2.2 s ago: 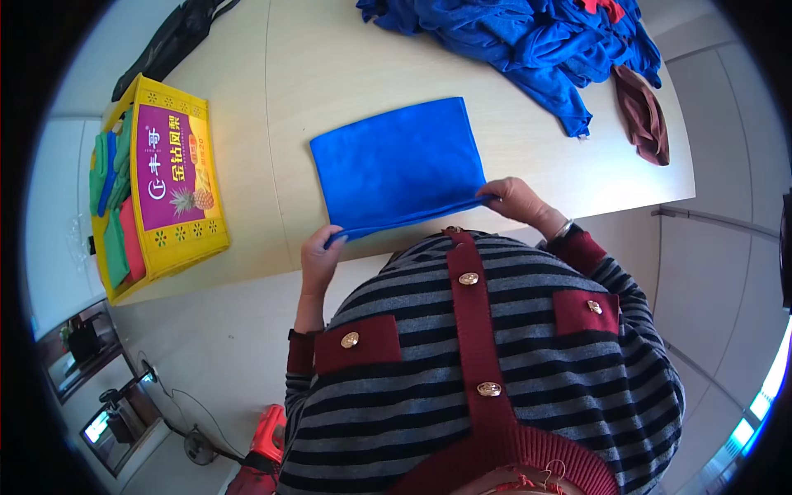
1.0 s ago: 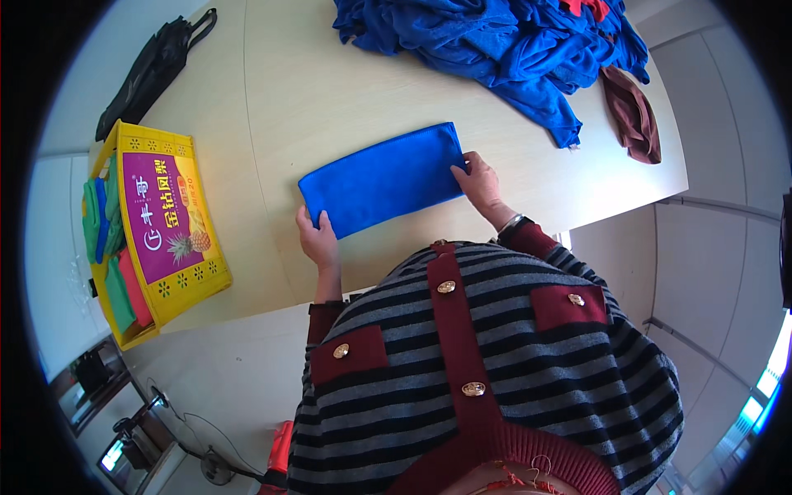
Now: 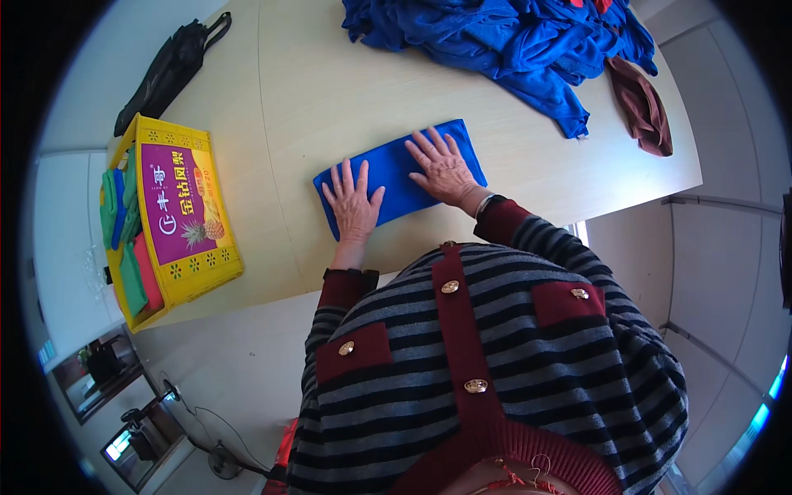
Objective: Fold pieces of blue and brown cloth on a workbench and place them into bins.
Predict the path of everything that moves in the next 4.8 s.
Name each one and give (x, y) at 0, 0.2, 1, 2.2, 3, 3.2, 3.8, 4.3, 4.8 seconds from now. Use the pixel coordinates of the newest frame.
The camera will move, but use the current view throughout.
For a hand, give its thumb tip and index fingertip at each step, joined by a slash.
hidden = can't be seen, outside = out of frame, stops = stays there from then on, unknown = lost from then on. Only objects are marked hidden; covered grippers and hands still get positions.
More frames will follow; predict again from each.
small blue cloth: (396, 177) (400, 175) (432, 252) (432, 252) (432, 252) (432, 252) (432, 252) (426, 185) (422, 179)
left hand: (377, 189)/(361, 165) (379, 187)/(363, 162) outside outside outside unknown
right hand: (414, 173)/(409, 142) (425, 172)/(424, 140) (440, 177)/(437, 148) (485, 199)/(491, 172) unknown

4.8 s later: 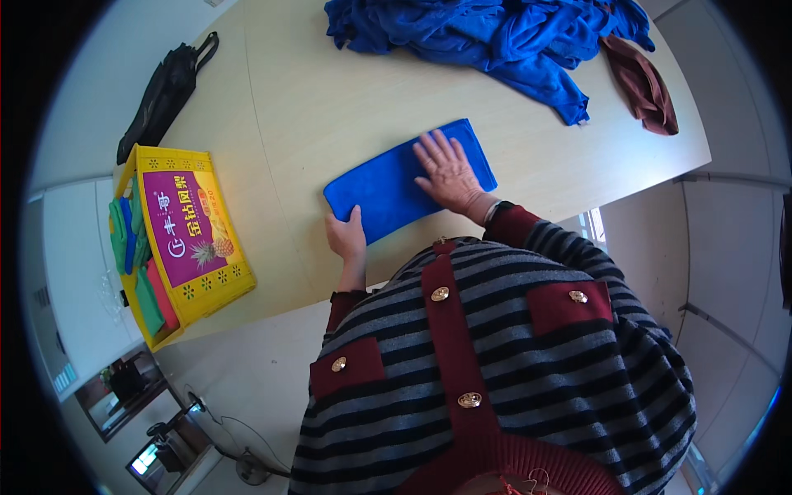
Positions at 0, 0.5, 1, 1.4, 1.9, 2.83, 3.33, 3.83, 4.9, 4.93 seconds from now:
small blue cloth: (406, 183) (424, 175) (499, 158) (525, 166) (532, 166) (504, 167) (509, 182) (514, 176) (502, 174) (501, 174)
left hand: (355, 209)/(334, 211) (344, 208)/(345, 199) (422, 145)/(419, 136) (466, 150)/(460, 149) (446, 155)/(436, 150) (437, 170)/(428, 140) (436, 183)/(419, 155) (463, 179)/(465, 147) (458, 161)/(457, 135) (458, 161)/(457, 135)
right hand: (419, 174)/(422, 141) (400, 185)/(400, 153) (427, 208)/(416, 182) (446, 229)/(431, 210) (467, 236)/(454, 216) (479, 150)/(485, 131) (487, 157)/(487, 143) (481, 190)/(473, 182) (461, 213)/(462, 206) (462, 213)/(463, 206)

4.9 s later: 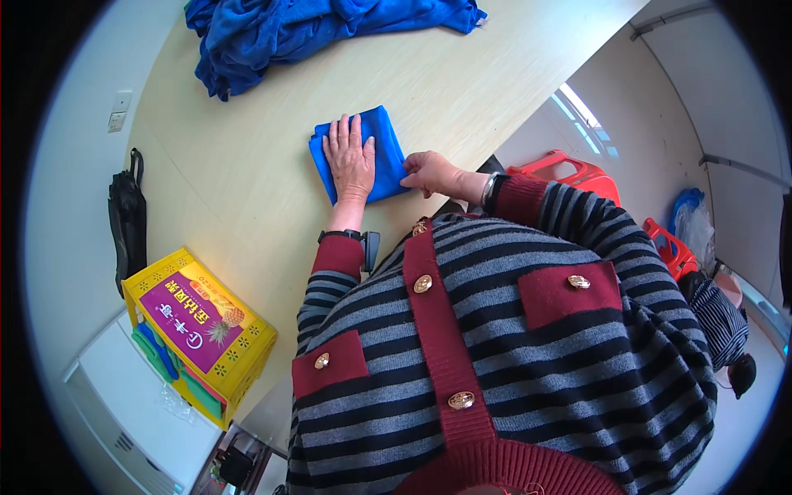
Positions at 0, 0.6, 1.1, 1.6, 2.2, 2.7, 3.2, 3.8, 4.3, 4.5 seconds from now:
small blue cloth: (359, 155) (362, 161) (354, 168) (358, 180) (359, 180) (358, 181) (358, 182) (359, 176) (356, 185) (354, 191)
left hand: (372, 138)/(356, 116) (357, 134)/(351, 125) (347, 139)/(339, 137) (345, 148)/(332, 135) (359, 141)/(349, 122) (358, 140)/(348, 122) (358, 142)/(350, 123) (357, 141)/(348, 122) (345, 155)/(350, 124) (343, 156)/(354, 131)
right hand: (402, 185)/(403, 177) (410, 197)/(400, 179) (404, 197)/(392, 185) (409, 175)/(398, 166) (408, 179)/(407, 175) (404, 165)/(412, 181) (391, 178)/(405, 192) (416, 164)/(415, 173) (403, 177)/(384, 174) (406, 191)/(386, 186)

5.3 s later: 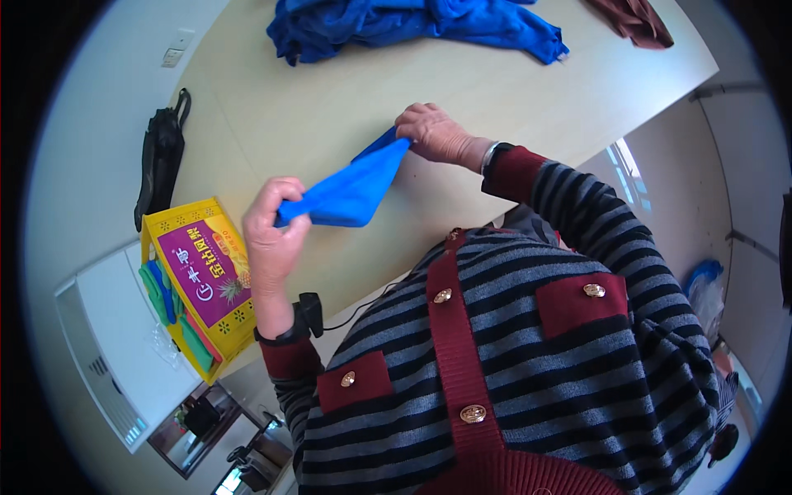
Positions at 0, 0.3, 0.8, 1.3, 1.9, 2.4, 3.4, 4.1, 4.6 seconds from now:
small blue cloth: (351, 188) (328, 118) (395, 144) (395, 150) (393, 149) (400, 147) (406, 140) (433, 128) (425, 123)
left hand: (298, 212)/(294, 200) (256, 205)/(248, 199) (363, 210)/(361, 200) (382, 169)/(361, 151) (413, 194)/(398, 168) (350, 186)/(336, 185) (366, 158)/(359, 139) (455, 104)/(448, 110) (426, 137)/(410, 115)
right hand: (410, 144)/(401, 137) (421, 84)/(415, 74) (466, 159)/(454, 147) (427, 144)/(418, 113) (430, 143)/(420, 112) (420, 147)/(410, 116) (390, 144)/(383, 118) (492, 117)/(488, 113) (434, 123)/(423, 96)

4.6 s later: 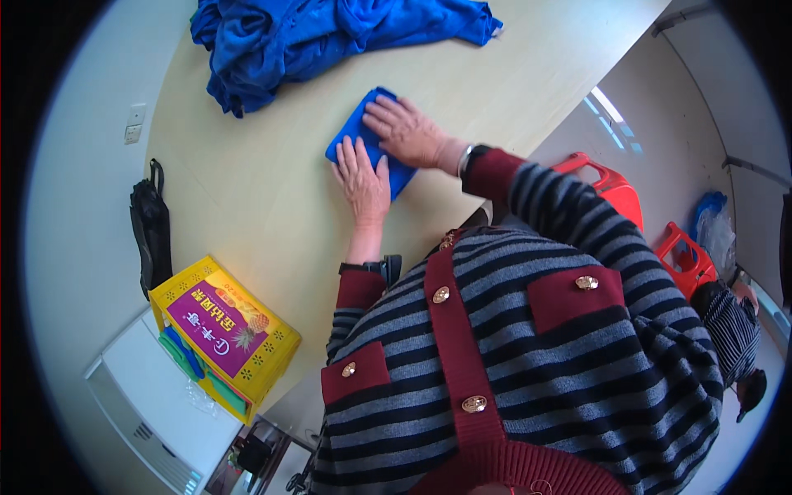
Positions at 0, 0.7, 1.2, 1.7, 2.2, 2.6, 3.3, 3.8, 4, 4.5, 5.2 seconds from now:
small blue cloth: (375, 144) (380, 146) (377, 170) (379, 175) (374, 181) (380, 179) (366, 210) (325, 239) (301, 249) (284, 255) (267, 272)
left hand: (381, 156)/(359, 140) (370, 163)/(342, 140) (377, 212)/(348, 199) (380, 155)/(359, 134) (358, 154)/(348, 154) (357, 151)/(342, 148) (346, 185)/(328, 186) (306, 216)/(296, 221) (280, 233)/(275, 232) (308, 235)/(281, 231) (336, 204)/(328, 198)
right hand: (384, 141)/(366, 118) (402, 140)/(392, 120) (420, 173)/(411, 159) (418, 179)/(409, 155) (410, 195)/(399, 163) (423, 183)/(420, 162) (395, 193)/(408, 181) (406, 186)/(413, 184) (457, 143)/(459, 146) (577, 4)/(585, 0) outside

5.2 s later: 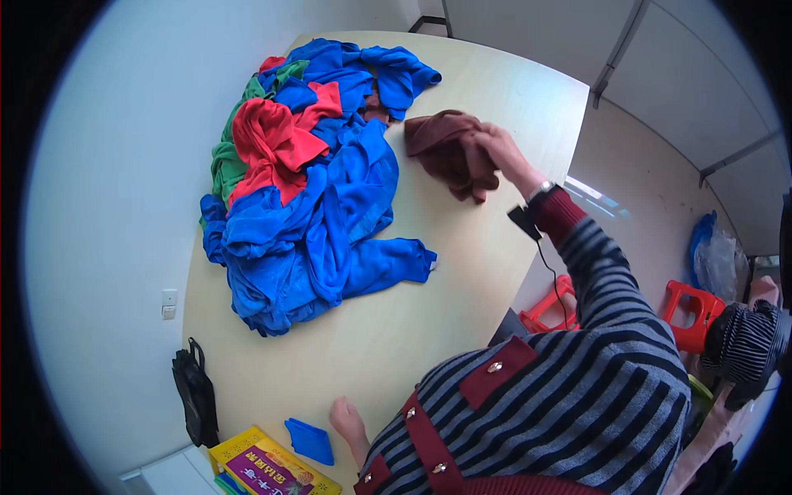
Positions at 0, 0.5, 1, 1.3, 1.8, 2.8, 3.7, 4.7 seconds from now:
brown cloth: (450, 151) (420, 363) (379, 430) (335, 439) (291, 411) (354, 395) (369, 413) (366, 393)
left hand: (350, 401)/(344, 396) (412, 360)/(367, 341) (319, 437)/(315, 424) (240, 470)/(238, 461) (226, 472)/(220, 463) (281, 408)/(286, 406) (337, 413)/(331, 407) (298, 345)/(300, 348)
right hand: (470, 138)/(464, 134) (370, 349)/(365, 352) (337, 455)/(329, 444) (357, 374)/(344, 367) (393, 263)/(387, 261) (341, 361)/(343, 362) (333, 407)/(332, 402) (355, 428)/(351, 426)

